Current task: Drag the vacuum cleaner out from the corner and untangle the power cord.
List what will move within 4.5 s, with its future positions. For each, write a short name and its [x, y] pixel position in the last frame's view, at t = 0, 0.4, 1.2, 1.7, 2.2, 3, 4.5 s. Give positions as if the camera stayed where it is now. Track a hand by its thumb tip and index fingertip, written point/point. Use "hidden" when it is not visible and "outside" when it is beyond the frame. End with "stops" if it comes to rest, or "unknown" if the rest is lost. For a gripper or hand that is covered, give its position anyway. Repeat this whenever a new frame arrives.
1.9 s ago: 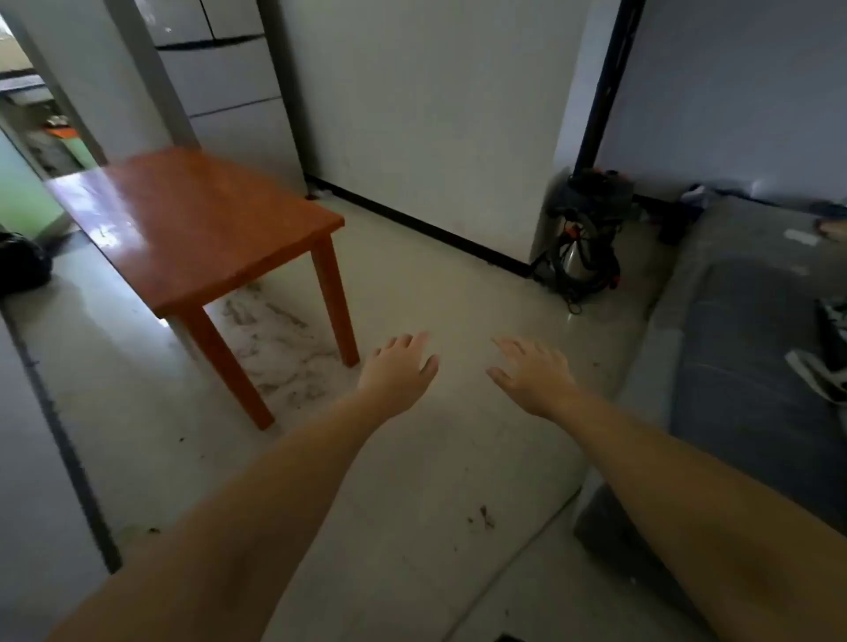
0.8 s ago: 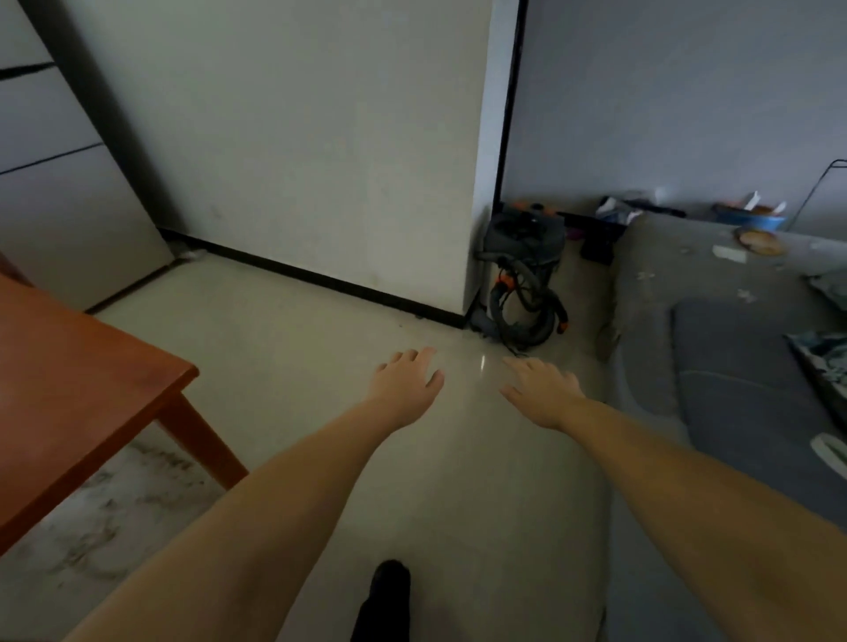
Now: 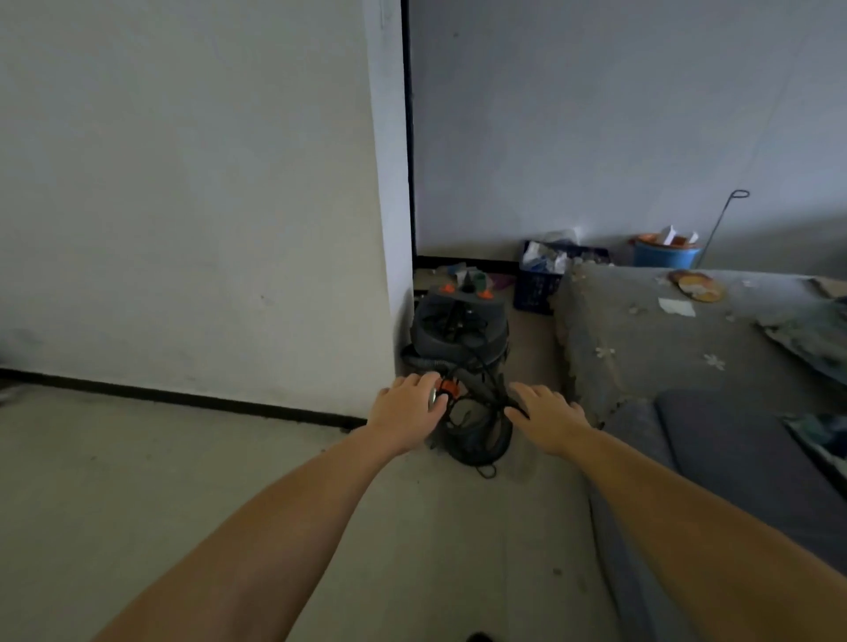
gray canister vacuum cleaner: [459, 347] [459, 347] [459, 347] [464, 356] [483, 382] [425, 475] [186, 468]
left hand: [444, 393]/[435, 371] [449, 314]/[441, 305] [440, 318]/[438, 309] [442, 332]/[436, 322] [481, 372]/[459, 356] [418, 486]/[390, 475] [156, 471]/[125, 478]
right hand: [504, 404]/[510, 381] [489, 323]/[492, 314] [457, 318]/[465, 332] [461, 323]/[460, 334] [487, 344]/[491, 364] [424, 454]/[433, 479] [153, 442]/[176, 452]

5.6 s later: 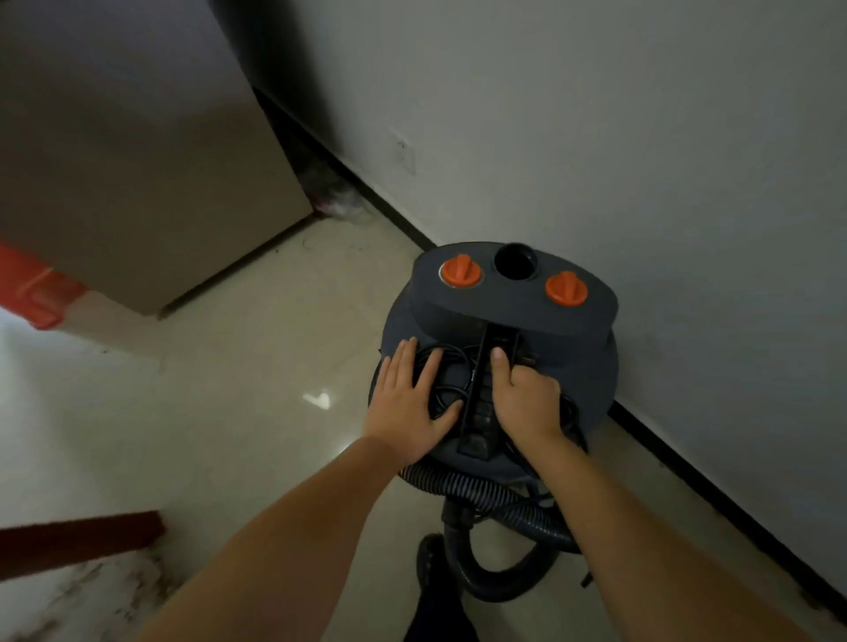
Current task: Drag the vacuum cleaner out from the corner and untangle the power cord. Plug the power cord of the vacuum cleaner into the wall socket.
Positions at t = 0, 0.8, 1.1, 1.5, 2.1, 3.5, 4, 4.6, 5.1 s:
gray canister vacuum cleaner: [498, 360] [476, 345] stops
black power cord with plug: [454, 377] [458, 333] [472, 357] [488, 395] [283, 259] [151, 92] [260, 186] [348, 219] [371, 226]
left hand: [458, 399]/[436, 341] [413, 306]/[403, 251] [431, 295]/[452, 283] [451, 312]/[453, 285] [110, 197]/[158, 160] outside [234, 85]/[237, 105] [361, 211]/[364, 219] [384, 149]/[387, 114]
right hand: [497, 348]/[503, 401] [466, 335]/[503, 314] [475, 339]/[518, 320] [530, 371]/[530, 372] outside outside [280, 9]/outside [380, 165]/[368, 166] [397, 157]/[385, 157]

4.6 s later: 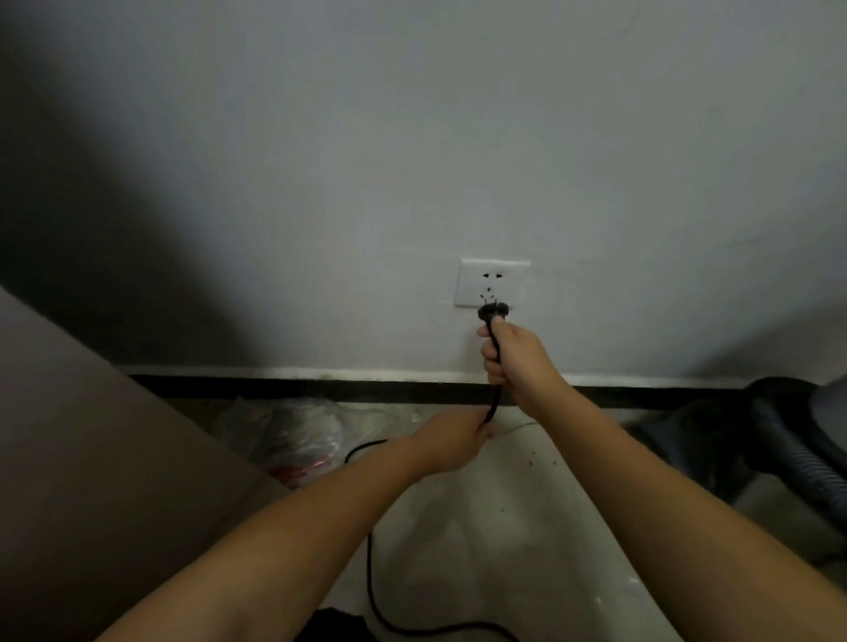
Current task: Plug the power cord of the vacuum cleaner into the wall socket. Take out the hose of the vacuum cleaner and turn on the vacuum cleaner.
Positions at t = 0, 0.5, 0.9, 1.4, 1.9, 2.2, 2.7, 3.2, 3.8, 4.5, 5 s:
black power cord with plug: [377, 450] [431, 430] [434, 422] [404, 582] stops
black ribbed vacuum hose with orange tip: [801, 463] [801, 463] [801, 463] [801, 463] [801, 463] [801, 463] [801, 463] [801, 463] [801, 463] [801, 463] outside
left hand: [494, 420]/[493, 429] [445, 295]/[453, 230] [434, 306]/[454, 218] [430, 310]/[445, 225] outside unknown
right hand: [493, 319]/[478, 335] [495, 290]/[476, 302] [491, 277]/[475, 290] [508, 284]/[512, 306] outside/[610, 28] unknown

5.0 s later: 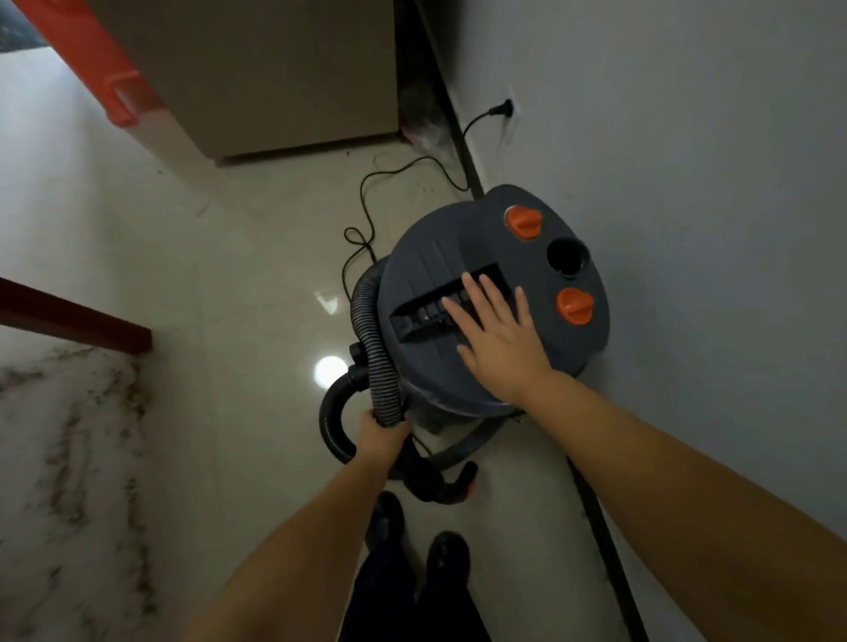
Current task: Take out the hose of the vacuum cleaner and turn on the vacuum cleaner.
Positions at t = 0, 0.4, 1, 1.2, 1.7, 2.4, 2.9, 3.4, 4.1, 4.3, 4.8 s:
black ribbed vacuum hose with orange tip: [384, 397] [375, 416] [380, 315] [425, 271] [593, 355] [483, 531] [510, 461] [515, 474] outside outside outside
left hand: [409, 426]/[394, 416] [387, 389]/[380, 385] [405, 284]/[394, 266] [461, 265]/[428, 226] [630, 402]/[626, 344] [397, 518]/[439, 504] [469, 400]/[448, 415] [487, 416]/[486, 420] outside outside outside
right hand: [462, 344]/[449, 295] [478, 342]/[447, 289] [403, 202]/[401, 235] [414, 166]/[427, 194] [650, 322]/[654, 342] outside [580, 315]/[572, 297] [570, 297]/[577, 298] outside/[143, 625] outside outside

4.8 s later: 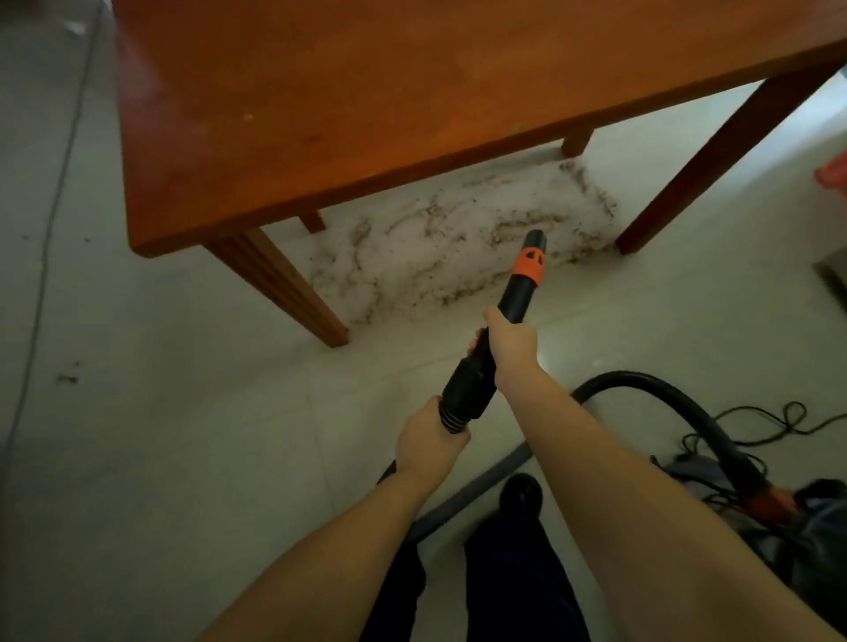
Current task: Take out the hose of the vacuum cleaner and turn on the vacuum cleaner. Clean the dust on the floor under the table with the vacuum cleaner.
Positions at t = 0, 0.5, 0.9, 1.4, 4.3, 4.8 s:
black ribbed vacuum hose with orange tip: [457, 410] [461, 421] [459, 429] [463, 418] [437, 393] [431, 389]
left hand: [462, 421]/[455, 414] [474, 426]/[470, 424] [472, 433]/[467, 432] [473, 425]/[469, 424] [446, 396]/[446, 404] [440, 391]/[440, 397]
right hand: [480, 318]/[485, 323] [454, 360]/[459, 360] [449, 381]/[452, 380] [462, 370]/[466, 369] [415, 352]/[422, 352] [408, 351]/[415, 349]

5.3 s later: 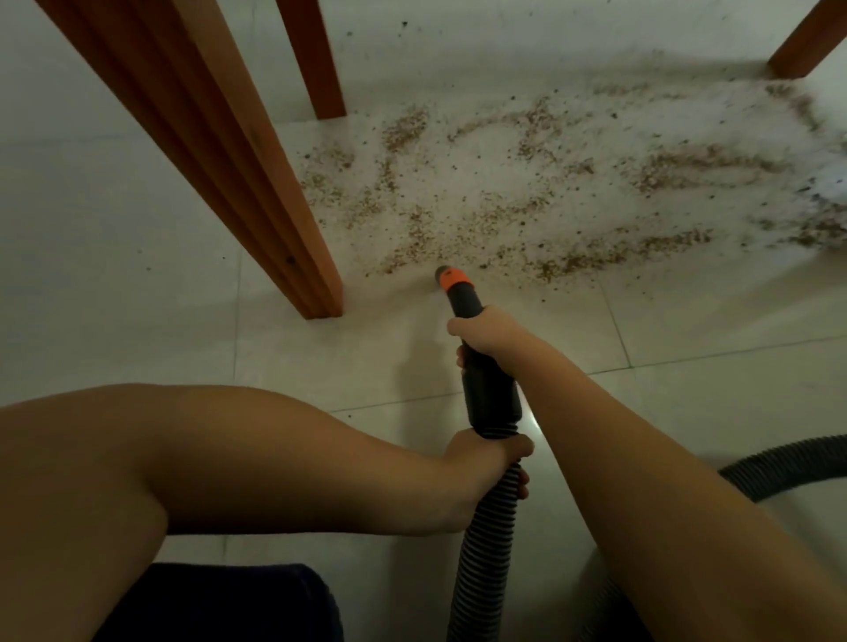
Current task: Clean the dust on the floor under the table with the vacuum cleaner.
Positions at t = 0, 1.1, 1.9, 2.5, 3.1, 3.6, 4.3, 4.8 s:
black ribbed vacuum hose with orange tip: [496, 434] [458, 410] [477, 382] [439, 379] [485, 349] [433, 328] [426, 512] [277, 477]
left hand: [529, 439]/[517, 453] [495, 414]/[492, 429] [509, 398]/[502, 406] [474, 383]/[470, 396] [515, 355]/[509, 364] [465, 326]/[459, 340] [461, 525]/[454, 533] [303, 488]/[300, 500]
right hand: [447, 333]/[460, 330] [388, 326]/[401, 318] [432, 297]/[446, 295] [385, 295]/[397, 291] [437, 270]/[450, 270] [380, 254]/[393, 252] [343, 425]/[355, 414] [213, 406]/[251, 388]

